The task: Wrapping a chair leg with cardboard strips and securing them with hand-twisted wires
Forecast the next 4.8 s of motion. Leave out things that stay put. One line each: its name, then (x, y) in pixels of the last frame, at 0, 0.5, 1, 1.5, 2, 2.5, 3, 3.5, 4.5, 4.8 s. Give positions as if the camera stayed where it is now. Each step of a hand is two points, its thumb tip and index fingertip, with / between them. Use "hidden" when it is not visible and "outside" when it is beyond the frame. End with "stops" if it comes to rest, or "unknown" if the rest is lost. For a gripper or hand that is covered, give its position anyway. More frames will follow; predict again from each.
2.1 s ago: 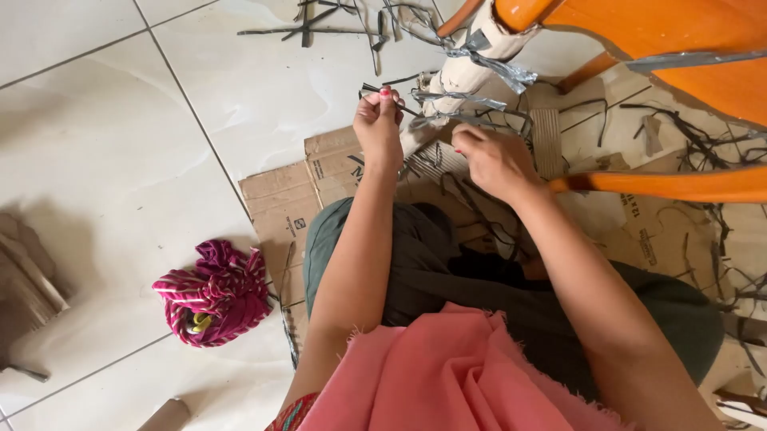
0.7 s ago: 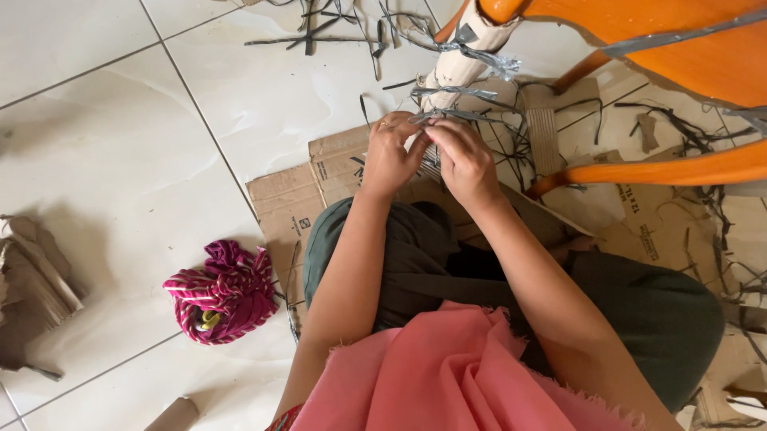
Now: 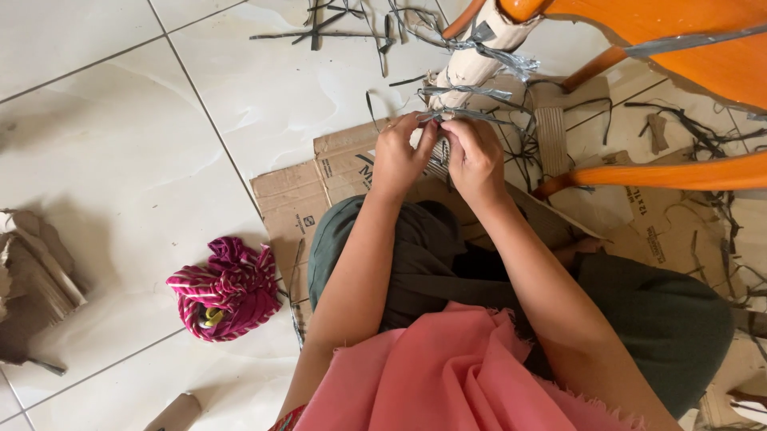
left hand: (434, 125)/(431, 124) (422, 121)/(419, 118) (427, 138)/(406, 108) (426, 133)/(401, 114) (424, 131)/(409, 107) (413, 124)/(387, 117) (408, 113)/(389, 120) (425, 110)/(422, 110) (431, 167)/(409, 145) (446, 194)/(433, 181)
right hand: (448, 126)/(440, 124) (450, 130)/(434, 125) (443, 128)/(436, 129) (440, 131)/(437, 132) (438, 130)/(440, 130) (441, 137)/(440, 134) (445, 137)/(444, 135) (443, 136)/(441, 136) (496, 211)/(494, 201) (490, 216)/(499, 205)

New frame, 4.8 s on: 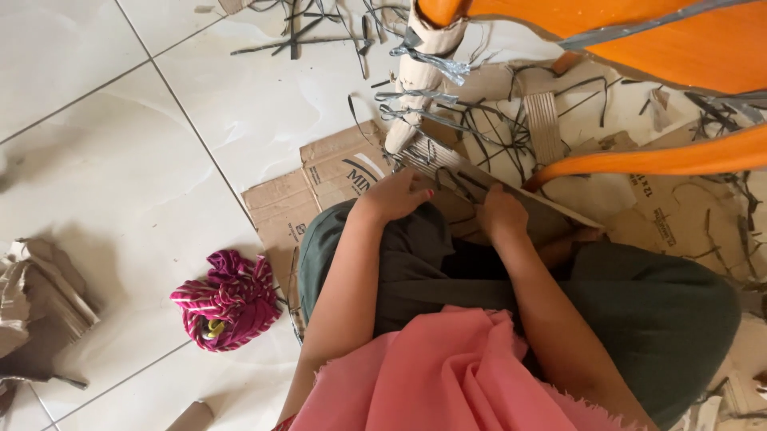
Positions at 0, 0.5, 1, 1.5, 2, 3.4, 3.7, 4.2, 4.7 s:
dark grey plastic tie strip: (461, 182) (442, 173) (440, 174) (446, 170) (460, 136) (406, 155) (410, 159) (438, 133) (405, 108)
left hand: (432, 194)/(420, 181) (435, 184)/(431, 168) (425, 156)/(424, 144) (420, 146)/(417, 136) (385, 127)/(381, 129) (377, 140)/(373, 149) (383, 158)/(388, 162) (376, 127)/(378, 121) (391, 126)/(388, 83)
right hand: (483, 211)/(493, 199) (451, 196)/(453, 191) (450, 197)/(455, 172) (479, 180)/(472, 175) (537, 166)/(534, 157) (421, 143)/(423, 148) (438, 167)/(429, 171) (502, 97)/(503, 88) (447, 100)/(445, 102)

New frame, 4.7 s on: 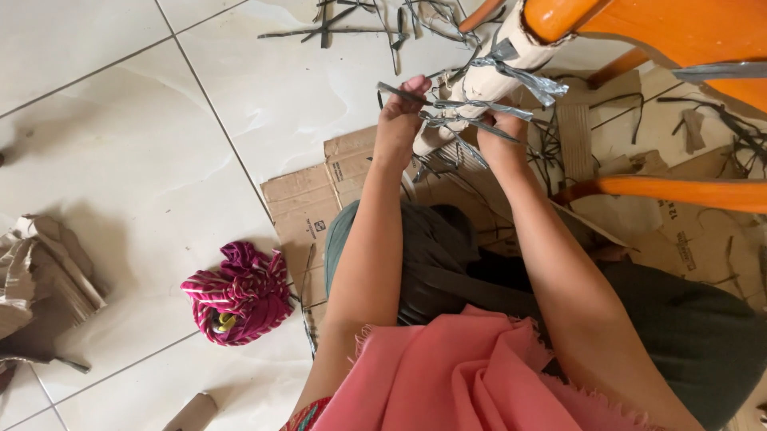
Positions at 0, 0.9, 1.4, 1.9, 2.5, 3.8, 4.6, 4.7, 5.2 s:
dark grey plastic tie strip: (437, 108) (433, 151) (439, 162) (437, 158) (432, 158) (439, 151) (436, 150) (437, 150) (431, 145)
left hand: (421, 125)/(423, 80) (414, 156)/(416, 145) (437, 182)/(438, 182) (435, 172)/(430, 170) (425, 150)/(430, 160) (442, 148)/(430, 155) (439, 154)/(427, 160) (437, 155)/(429, 161) (440, 154)/(430, 147)
right hand: (483, 104)/(481, 105) (458, 143)/(454, 145) (452, 156)/(446, 153) (437, 154)/(439, 150) (432, 162)/(438, 153) (440, 153)/(445, 151) (441, 148)/(443, 147) (440, 151)/(445, 150) (446, 142)/(454, 141)

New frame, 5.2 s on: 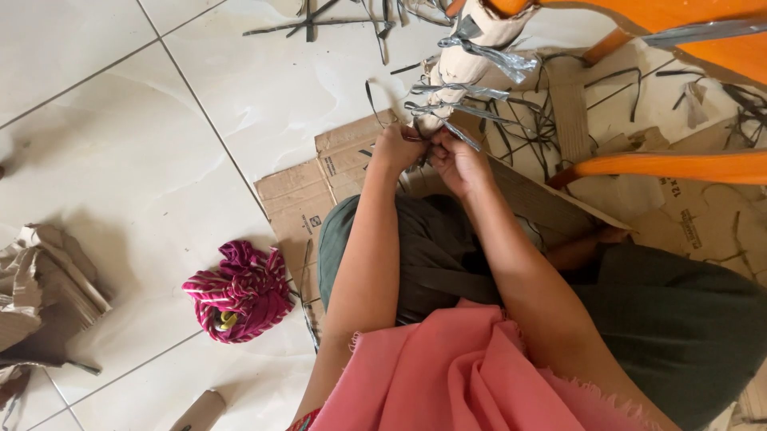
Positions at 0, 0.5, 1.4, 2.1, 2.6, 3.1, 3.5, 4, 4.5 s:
left hand: (432, 146)/(422, 139) (422, 145)/(410, 127) (420, 144)/(420, 135) (420, 142)/(423, 138) (429, 141)/(426, 139) (407, 116)/(405, 120) (394, 110)/(397, 107) (399, 110)/(390, 106) (419, 119)/(417, 116)
right hand: (438, 133)/(446, 131) (436, 145)/(446, 128) (436, 144)/(453, 124) (434, 143)/(454, 127) (428, 150)/(448, 129) (432, 152)/(431, 145) (446, 158)/(438, 163) (457, 140)/(449, 143) (453, 152)/(450, 149)

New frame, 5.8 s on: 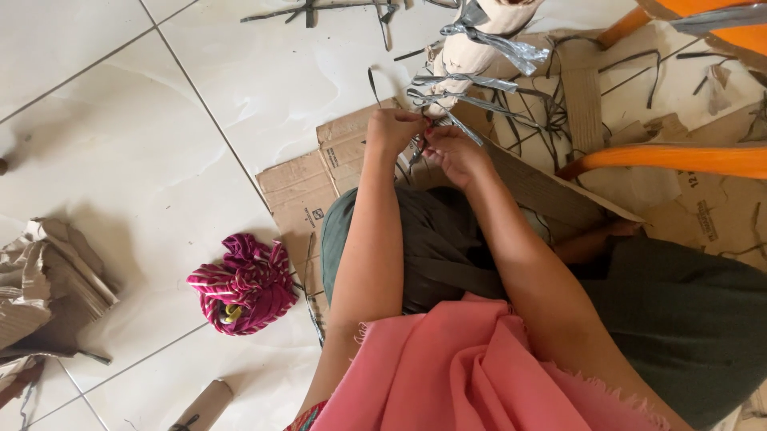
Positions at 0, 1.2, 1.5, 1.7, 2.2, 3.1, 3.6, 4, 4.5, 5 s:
right hand: (425, 135)/(430, 133) (437, 121)/(436, 127) (432, 124)/(432, 124) (433, 122)/(436, 122) (433, 122)/(441, 120) (434, 130)/(444, 115) (439, 133)/(442, 123) (434, 124)/(437, 126) stops

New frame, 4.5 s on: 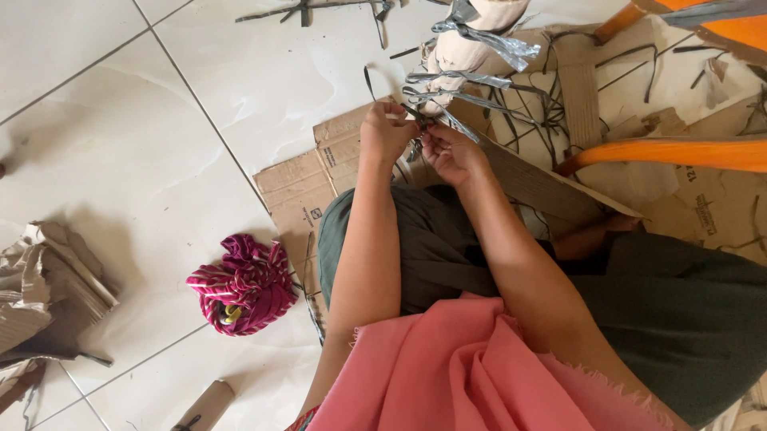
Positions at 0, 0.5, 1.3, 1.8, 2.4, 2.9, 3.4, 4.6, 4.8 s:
dark grey plastic tie strip: (421, 121) (424, 124) (425, 125) (434, 107) (434, 107) (434, 107) (434, 107) hidden hidden
corrugated cardboard strip: (527, 181) (527, 181) (527, 181) (519, 169) (541, 155) (614, 120) (715, 121) outside outside
left hand: (416, 131)/(402, 115) (415, 132)/(419, 126) (404, 105)/(410, 104) (399, 94)/(401, 94) (467, 157)/(464, 153) (622, 211)/(594, 163) (600, 180)/(592, 190) outside outside
right hand: (429, 125)/(433, 126) (425, 126)/(436, 123) (444, 132)/(439, 134) (490, 152)/(503, 127) (567, 164)/(567, 163) (646, 146)/(651, 148) (723, 160)/(722, 181) outside outside

